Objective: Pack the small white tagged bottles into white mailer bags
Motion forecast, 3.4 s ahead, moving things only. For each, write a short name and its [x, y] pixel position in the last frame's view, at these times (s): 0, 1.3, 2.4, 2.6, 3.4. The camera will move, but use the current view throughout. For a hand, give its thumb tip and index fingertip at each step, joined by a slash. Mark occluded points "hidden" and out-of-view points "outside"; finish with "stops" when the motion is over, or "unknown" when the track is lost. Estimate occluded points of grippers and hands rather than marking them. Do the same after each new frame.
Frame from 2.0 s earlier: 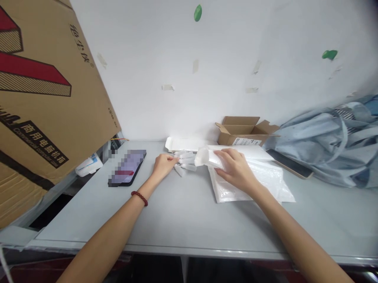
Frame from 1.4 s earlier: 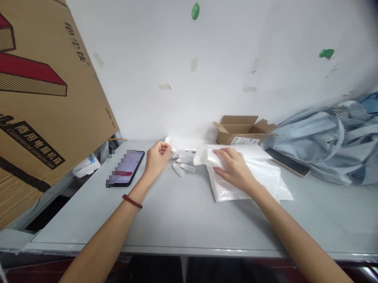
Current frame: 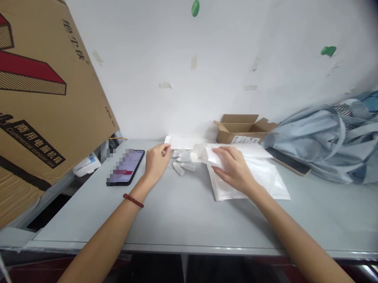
white bubble mailer bag: [234, 153] [234, 153] [235, 167] [227, 165] [242, 157]
left hand: [171, 150]/[174, 149] [176, 147]/[176, 147] [201, 168]/[199, 165] [202, 170]/[202, 166] [203, 173]/[211, 159]
right hand: [215, 166]/[212, 152] [215, 165]/[212, 151] [208, 171]/[203, 161] [210, 170]/[201, 160] [225, 160]/[218, 162]

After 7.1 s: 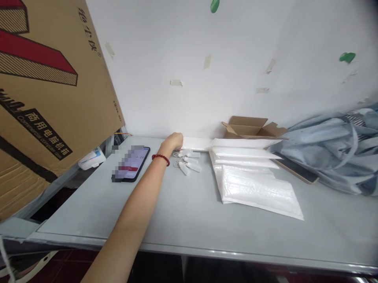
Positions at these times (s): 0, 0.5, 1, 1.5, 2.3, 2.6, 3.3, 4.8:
white bubble mailer bag: [198, 143] [198, 142] [188, 131] [186, 127] [233, 169] [239, 168] stops
small white tagged bottle: hidden hidden hidden hidden hidden hidden [188, 158] [198, 155]
left hand: [178, 150]/[180, 147] [177, 145]/[181, 144] [167, 123]/[172, 123] [155, 123]/[157, 121] [208, 168]/[211, 169] [202, 161]/[203, 153] [187, 154]/[185, 158] [195, 157]/[192, 156]

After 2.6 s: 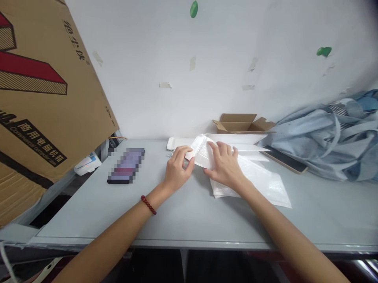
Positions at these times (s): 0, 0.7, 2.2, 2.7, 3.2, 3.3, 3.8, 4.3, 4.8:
white bubble mailer bag: [229, 164] [233, 164] [231, 165] [232, 168] [233, 167] [233, 167] [236, 168] [232, 169] [231, 168]
small white tagged bottle: hidden [181, 157] [189, 154] [192, 161] hidden hidden hidden hidden hidden
small white tagged bottle: [188, 166] [188, 166] [188, 166] [188, 167] [189, 168] [189, 169] [185, 157] [193, 162] hidden
left hand: [193, 159]/[193, 152] [179, 154]/[178, 157] [185, 156]/[183, 156] [191, 163]/[189, 170] [181, 168]/[183, 166] [182, 171]/[182, 170] [178, 157]/[176, 158] [190, 164]/[191, 168] [195, 163]/[199, 164]
right hand: [205, 167]/[209, 144] [210, 160]/[206, 149] [210, 162]/[205, 152] [205, 164]/[200, 156] [207, 161]/[205, 151] [207, 161]/[205, 150] [212, 165]/[207, 149] [209, 170]/[200, 156] [210, 170]/[199, 157]

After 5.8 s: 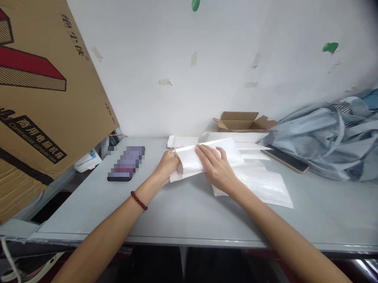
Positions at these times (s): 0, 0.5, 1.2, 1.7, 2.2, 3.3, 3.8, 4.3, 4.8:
white bubble mailer bag: [207, 157] [212, 160] [215, 156] [212, 154] [217, 155] [249, 162] [258, 183] [257, 183] [255, 177]
left hand: [188, 160]/[188, 155] [193, 162]/[192, 162] [198, 168]/[199, 164] [177, 139]/[180, 145] [184, 146]/[186, 149] [210, 171]/[208, 164] [215, 178]/[216, 177] [217, 179]/[211, 191] [224, 186]/[216, 194]
right hand: [211, 162]/[196, 148] [207, 164]/[191, 154] [208, 162]/[196, 157] [212, 158]/[198, 154] [212, 158]/[199, 155] [223, 147]/[220, 151] [224, 158]/[227, 164] [221, 161]/[224, 166] [221, 160]/[221, 164]

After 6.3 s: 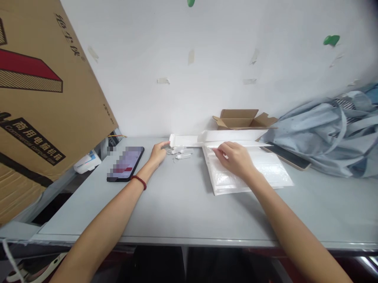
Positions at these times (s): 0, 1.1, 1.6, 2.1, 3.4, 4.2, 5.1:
white bubble mailer bag: [189, 140] [181, 138] [168, 128] [190, 134] [232, 165] [233, 163] [233, 161]
left hand: [165, 153]/[171, 142] [163, 141]/[158, 140] [154, 139]/[152, 137] [168, 144]/[167, 143] [190, 157]/[191, 165] [183, 149]/[185, 159] [177, 159]/[176, 161]
right hand: [216, 149]/[220, 157] [213, 152]/[219, 160] [213, 152]/[219, 160] [211, 153]/[212, 149] [204, 165]/[196, 152] [210, 161]/[201, 150] [211, 158]/[202, 142]

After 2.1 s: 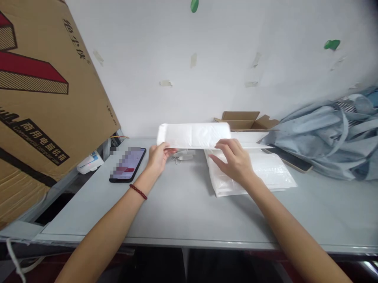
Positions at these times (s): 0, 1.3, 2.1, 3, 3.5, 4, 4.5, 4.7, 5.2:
white bubble mailer bag: [194, 136] [236, 167] [236, 165] stops
small white tagged bottle: [185, 158] hidden hidden [186, 160] [184, 152] [194, 154] hidden hidden hidden
left hand: [171, 145]/[169, 144] [193, 158]/[194, 166] [186, 150]/[188, 160] [180, 160]/[178, 162] [179, 153]/[178, 153] [192, 156]/[194, 154] [173, 158]/[173, 156] [174, 158]/[174, 158] [170, 154]/[169, 156]
right hand: [213, 155]/[214, 150] [207, 166]/[198, 154] [212, 163]/[203, 151] [214, 159]/[205, 144] [213, 161]/[204, 147] [212, 163]/[206, 147] [213, 163]/[212, 148] [213, 163]/[212, 148] [213, 163]/[212, 141]

